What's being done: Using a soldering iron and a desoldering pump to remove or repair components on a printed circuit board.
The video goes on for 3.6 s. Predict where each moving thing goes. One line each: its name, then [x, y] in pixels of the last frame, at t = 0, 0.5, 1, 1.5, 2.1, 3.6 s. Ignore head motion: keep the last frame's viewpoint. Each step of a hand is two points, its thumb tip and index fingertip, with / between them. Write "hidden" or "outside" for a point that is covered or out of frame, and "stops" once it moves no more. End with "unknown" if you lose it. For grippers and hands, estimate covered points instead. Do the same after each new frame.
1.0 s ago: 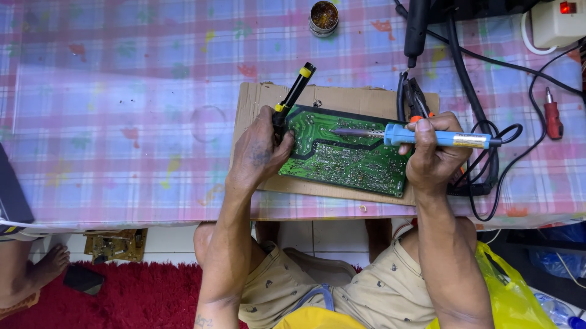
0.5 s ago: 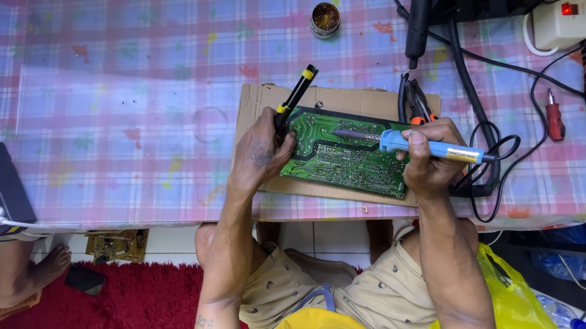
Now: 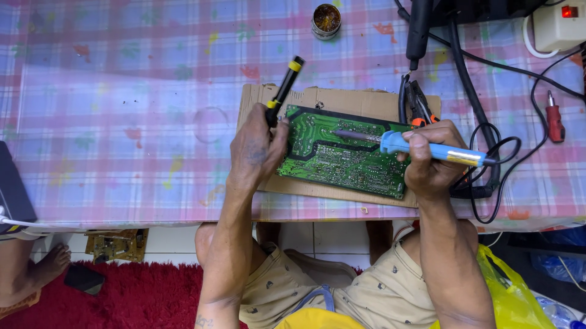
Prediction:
blue soldering iron: [414, 146] [404, 147] [397, 154] [400, 152] [395, 153] [415, 150]
left hand: [283, 120]/[276, 120] [295, 130]/[279, 128] [295, 134]/[279, 128] stops
right hand: [417, 132]/[410, 142] [411, 135]/[402, 142] [399, 147]/[397, 151] [402, 145]/[399, 148] [396, 145]/[394, 148] [420, 138]/[412, 145]

